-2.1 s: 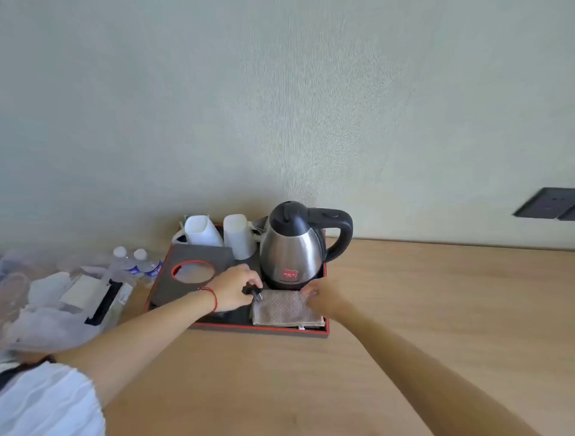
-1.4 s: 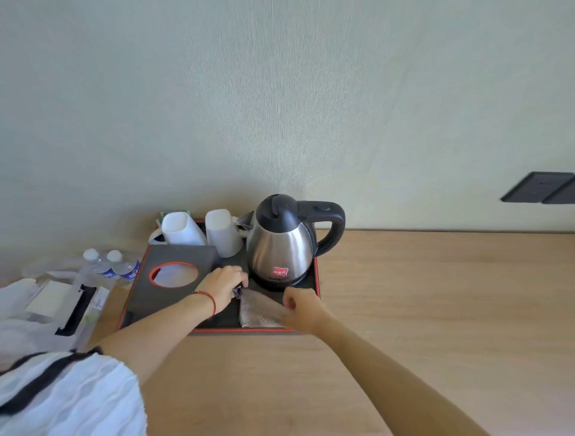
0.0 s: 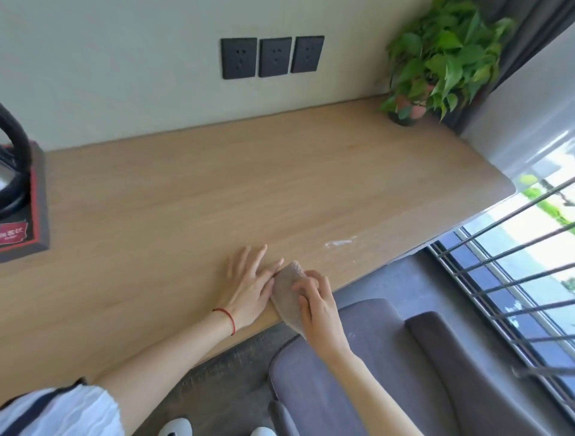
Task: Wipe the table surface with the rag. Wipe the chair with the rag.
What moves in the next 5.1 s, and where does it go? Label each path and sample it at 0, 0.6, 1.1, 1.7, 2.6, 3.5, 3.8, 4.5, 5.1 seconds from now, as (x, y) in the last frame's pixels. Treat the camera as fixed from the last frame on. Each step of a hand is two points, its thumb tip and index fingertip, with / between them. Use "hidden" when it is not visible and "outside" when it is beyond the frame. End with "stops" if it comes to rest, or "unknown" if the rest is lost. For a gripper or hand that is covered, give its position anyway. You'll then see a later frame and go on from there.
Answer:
beige folded rag: (287, 295) (374, 244) (333, 240) (310, 243) (357, 234) (302, 270) (356, 237) (385, 354) (368, 364)
left hand: (272, 279)/(280, 260) (283, 280)/(287, 259) (283, 281)/(289, 258) (278, 280)/(277, 261) (278, 279)/(276, 265) (257, 289)/(259, 265) (258, 289)/(259, 263) (291, 382)/(306, 371) outside
right hand: (306, 296)/(296, 287) (377, 251)/(379, 226) (323, 253)/(325, 234) (310, 255)/(293, 236) (359, 249)/(353, 226) (313, 286)/(291, 269) (360, 250)/(346, 227) (393, 337)/(390, 324) (374, 370)/(364, 353)

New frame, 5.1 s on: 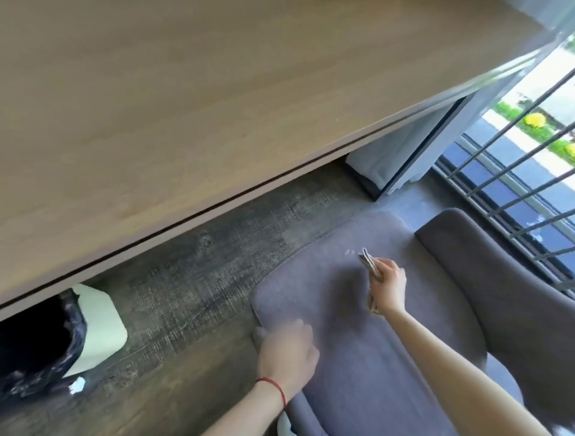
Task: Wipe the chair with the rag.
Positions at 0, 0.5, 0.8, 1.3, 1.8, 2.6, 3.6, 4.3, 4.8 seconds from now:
beige folded rag: (370, 274) (347, 256) (356, 263) (371, 259) (349, 269) (386, 322) (378, 333) outside outside
left hand: (312, 366)/(306, 362) (310, 353)/(302, 358) (312, 356)/(300, 359) (316, 359)/(299, 363) (317, 348)/(300, 357) (315, 346)/(299, 356) (320, 347)/(305, 346) outside outside
right hand: (377, 282)/(364, 264) (353, 260)/(338, 248) (366, 271)/(352, 257) (376, 270)/(364, 255) (357, 281)/(342, 264) (403, 339)/(379, 319) (393, 355)/(375, 331) outside outside

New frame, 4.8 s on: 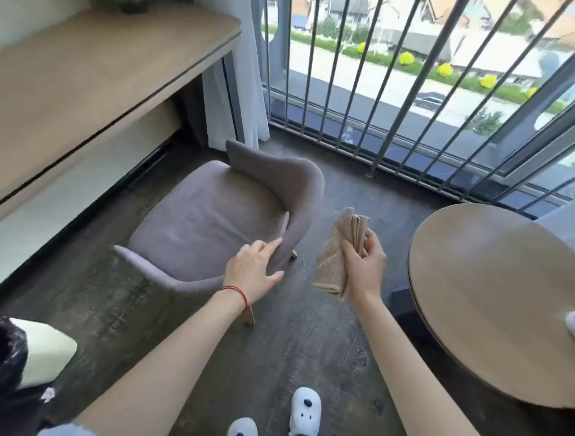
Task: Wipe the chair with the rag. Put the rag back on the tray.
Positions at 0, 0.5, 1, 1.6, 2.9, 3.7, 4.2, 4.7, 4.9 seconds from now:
beige folded rag: (341, 254) (307, 261) (306, 247) (299, 278) (319, 250) (297, 239) (166, 182) outside outside
left hand: (284, 267)/(279, 235) (287, 249)/(279, 240) (287, 248)/(280, 241) (289, 250)/(279, 242) (289, 250)/(280, 242) (291, 217)/(292, 235) (138, 123)/(158, 141) outside outside
right hand: (342, 242)/(347, 228) (305, 257)/(314, 245) (304, 252)/(307, 240) (303, 276)/(303, 258) (320, 243)/(315, 240) (298, 260)/(297, 232) (195, 210)/(199, 175) outside outside

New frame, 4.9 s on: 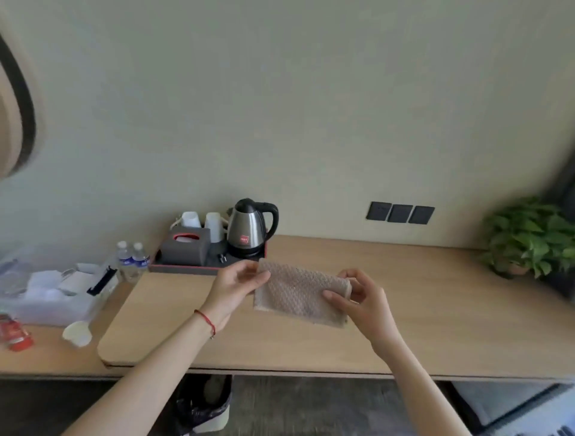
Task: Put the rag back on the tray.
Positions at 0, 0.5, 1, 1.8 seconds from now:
beige folded rag: (301, 293) (248, 253) (242, 248) (242, 261)
left hand: (270, 275)/(268, 271) (226, 242)/(217, 242) (228, 252)/(229, 241) (224, 256)/(231, 251)
right hand: (324, 297)/(337, 287) (264, 246)/(268, 247) (258, 252)/(257, 244) (261, 259)/(256, 255)

